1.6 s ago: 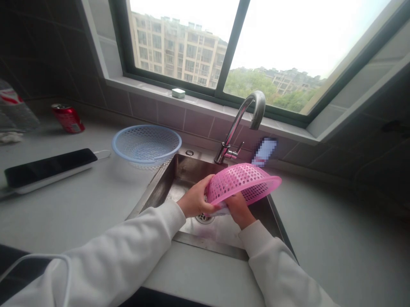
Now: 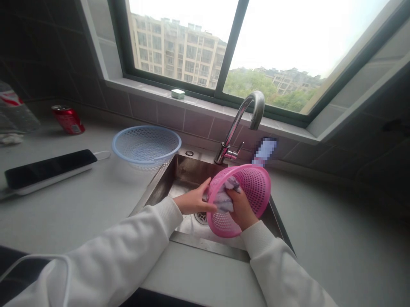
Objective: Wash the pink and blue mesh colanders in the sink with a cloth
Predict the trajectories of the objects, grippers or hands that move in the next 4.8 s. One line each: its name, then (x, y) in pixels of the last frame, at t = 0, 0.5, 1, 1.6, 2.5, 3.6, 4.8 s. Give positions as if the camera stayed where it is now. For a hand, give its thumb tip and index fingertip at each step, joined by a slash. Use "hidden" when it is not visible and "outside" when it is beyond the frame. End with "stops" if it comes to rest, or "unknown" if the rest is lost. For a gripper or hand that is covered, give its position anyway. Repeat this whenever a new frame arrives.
pink mesh colander: (240, 200) (239, 202) (238, 200) (239, 197) (240, 200) (235, 198) (231, 202)
white patterned cloth: (225, 195) (227, 197) (228, 199) (221, 203) (222, 200) (219, 206) (220, 205)
left hand: (219, 210)/(212, 177) (220, 209)/(217, 176) (220, 207)/(219, 183) (220, 204)/(219, 184) (220, 203)/(218, 181) (217, 201)/(214, 173) (220, 202)/(213, 175)
right hand: (222, 188)/(222, 183) (220, 189)/(220, 183) (224, 186)/(225, 185) (217, 192)/(217, 185) (218, 191)/(217, 184) (216, 194)/(215, 185) (214, 197)/(215, 186)

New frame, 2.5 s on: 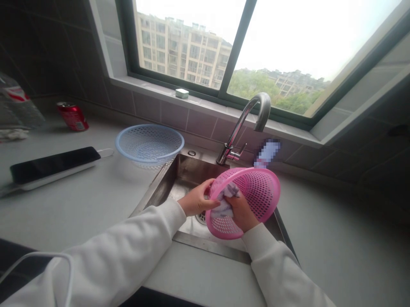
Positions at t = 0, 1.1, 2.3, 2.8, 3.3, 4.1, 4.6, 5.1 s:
pink mesh colander: (243, 201) (238, 200) (234, 203) (238, 203) (239, 197) (241, 195) (246, 191) (244, 193)
white patterned cloth: (225, 201) (221, 207) (222, 206) (221, 201) (220, 205) (226, 202) (222, 210) (225, 200)
left hand: (223, 204)/(221, 182) (220, 202)/(217, 173) (223, 203)/(216, 176) (217, 196)/(219, 175) (221, 206)/(218, 174) (224, 208)/(217, 174) (224, 211)/(222, 174) (225, 215)/(217, 172)
right hand: (221, 192)/(220, 185) (219, 195)/(218, 185) (217, 198)/(218, 186) (216, 195)/(217, 186) (216, 196)/(217, 185) (224, 189)/(226, 182) (223, 187)/(221, 177) (224, 187)/(224, 183)

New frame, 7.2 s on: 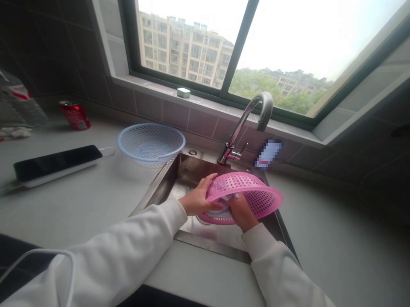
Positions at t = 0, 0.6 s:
white patterned cloth: (224, 204) (240, 199)
right hand: (221, 193)/(222, 182) (233, 190)/(236, 183)

